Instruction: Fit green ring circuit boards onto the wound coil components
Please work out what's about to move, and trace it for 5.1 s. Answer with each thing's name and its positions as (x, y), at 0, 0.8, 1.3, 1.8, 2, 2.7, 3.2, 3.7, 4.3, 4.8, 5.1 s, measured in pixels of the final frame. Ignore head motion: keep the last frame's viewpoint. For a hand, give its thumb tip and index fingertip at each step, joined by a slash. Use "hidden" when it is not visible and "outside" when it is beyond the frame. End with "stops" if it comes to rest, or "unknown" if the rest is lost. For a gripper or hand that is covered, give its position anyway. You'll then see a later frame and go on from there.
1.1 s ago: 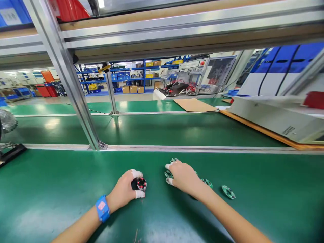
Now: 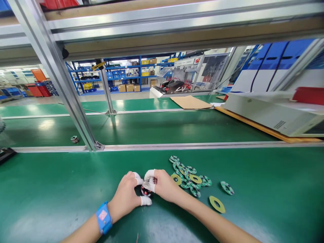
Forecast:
green ring circuit board: hidden hidden (158, 178) (158, 178) (157, 175) (143, 182) stops
left hand: (150, 203)/(146, 191) (152, 196)/(143, 194) (149, 198)/(143, 188) (148, 195)/(141, 184) (148, 195)/(141, 184) (150, 189)/(140, 187) stops
right hand: (147, 187)/(145, 187) (151, 186)/(147, 187) (153, 169)/(153, 171) (161, 186)/(159, 176) (160, 181)/(157, 174) (148, 190)/(141, 179) (149, 189)/(140, 178) (149, 191)/(141, 180) (146, 192)/(141, 180) (146, 192)/(140, 180) (143, 192)/(140, 182)

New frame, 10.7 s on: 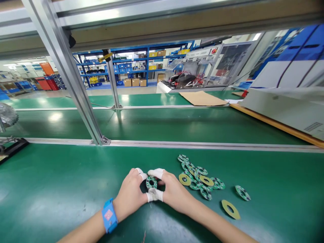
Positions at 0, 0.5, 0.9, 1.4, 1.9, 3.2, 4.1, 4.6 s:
wound coil component: (151, 185) (150, 183) (151, 181) (150, 181) (151, 180) (157, 180) (157, 188) (157, 188)
green ring circuit board: (151, 182) (150, 180) (150, 179) (150, 179) (151, 179) (157, 178) (157, 187) (157, 187)
left hand: (156, 193)/(150, 185) (156, 189)/(149, 187) (156, 189)/(149, 187) (156, 189)/(149, 187) (155, 189)/(149, 188) (148, 196)/(150, 204) (158, 194)/(156, 181) (160, 195)/(154, 185)
right hand: (152, 190)/(146, 179) (151, 189)/(146, 179) (152, 191)/(147, 180) (155, 191)/(147, 182) (156, 190)/(149, 182) (157, 190)/(149, 178) (155, 181)/(155, 182) (158, 181)/(157, 183)

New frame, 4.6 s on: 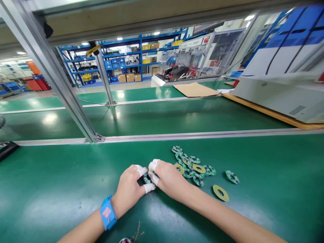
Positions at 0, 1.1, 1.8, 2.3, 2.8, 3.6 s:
wound coil component: (147, 180) (151, 180) (120, 127) stops
green ring circuit board: (147, 178) (151, 178) (120, 125) stops
wound coil component: hidden hidden hidden (133, 213) (141, 167) (142, 174)
left hand: (155, 186)/(149, 177) (151, 180)/(149, 174) (126, 171)/(128, 164) (137, 224)/(146, 207) (140, 176)/(143, 154) (141, 183)/(142, 170)
right hand: (152, 173)/(152, 175) (172, 190)/(164, 197) (160, 217)/(156, 216) (152, 203)/(148, 204) (154, 171)/(146, 167) (145, 173)/(143, 170)

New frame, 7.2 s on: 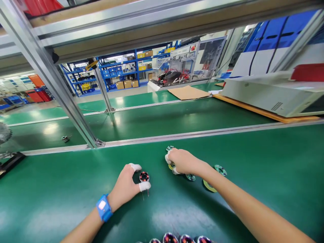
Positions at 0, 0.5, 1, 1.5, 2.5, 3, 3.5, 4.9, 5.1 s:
green ring circuit board: (170, 161) (150, 169) (139, 167) (147, 158) (139, 170) (139, 169) (140, 169) (144, 168) (147, 165)
left hand: (147, 183)/(142, 171) (147, 180)/(151, 174) (143, 169)/(140, 176) (149, 187)/(143, 176) (150, 182)/(142, 180) (150, 182)/(142, 180) (149, 181)/(142, 181) (147, 189)/(144, 175) (139, 182)/(147, 182)
right hand: (179, 168)/(173, 167) (153, 184)/(145, 167) (143, 177)/(141, 165) (149, 162)/(149, 160) (151, 180)/(144, 175) (150, 179)/(145, 174) (149, 178)/(145, 174) (151, 184)/(142, 172) (149, 182)/(143, 173)

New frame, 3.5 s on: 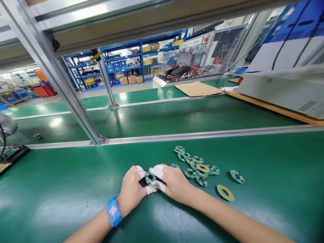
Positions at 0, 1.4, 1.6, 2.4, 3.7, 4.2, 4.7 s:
wound coil component: (150, 181) (153, 180) (156, 179) (157, 182) (122, 132) (114, 135) (114, 135)
green ring circuit board: (150, 178) (156, 177) (160, 175) (161, 179) (122, 131) (114, 133) (114, 133)
wound coil component: hidden hidden hidden hidden hidden (177, 238) (158, 191)
left hand: (155, 184)/(147, 183) (153, 192)/(150, 176) (144, 184)/(153, 186) (143, 182)/(154, 181) (127, 135)/(122, 128) (146, 174)/(152, 168) (143, 185)/(156, 170)
right hand: (155, 180)/(151, 176) (157, 188)/(148, 174) (156, 185)/(148, 175) (161, 181)/(151, 173) outside (167, 220)/(165, 221) (163, 203)/(152, 196)

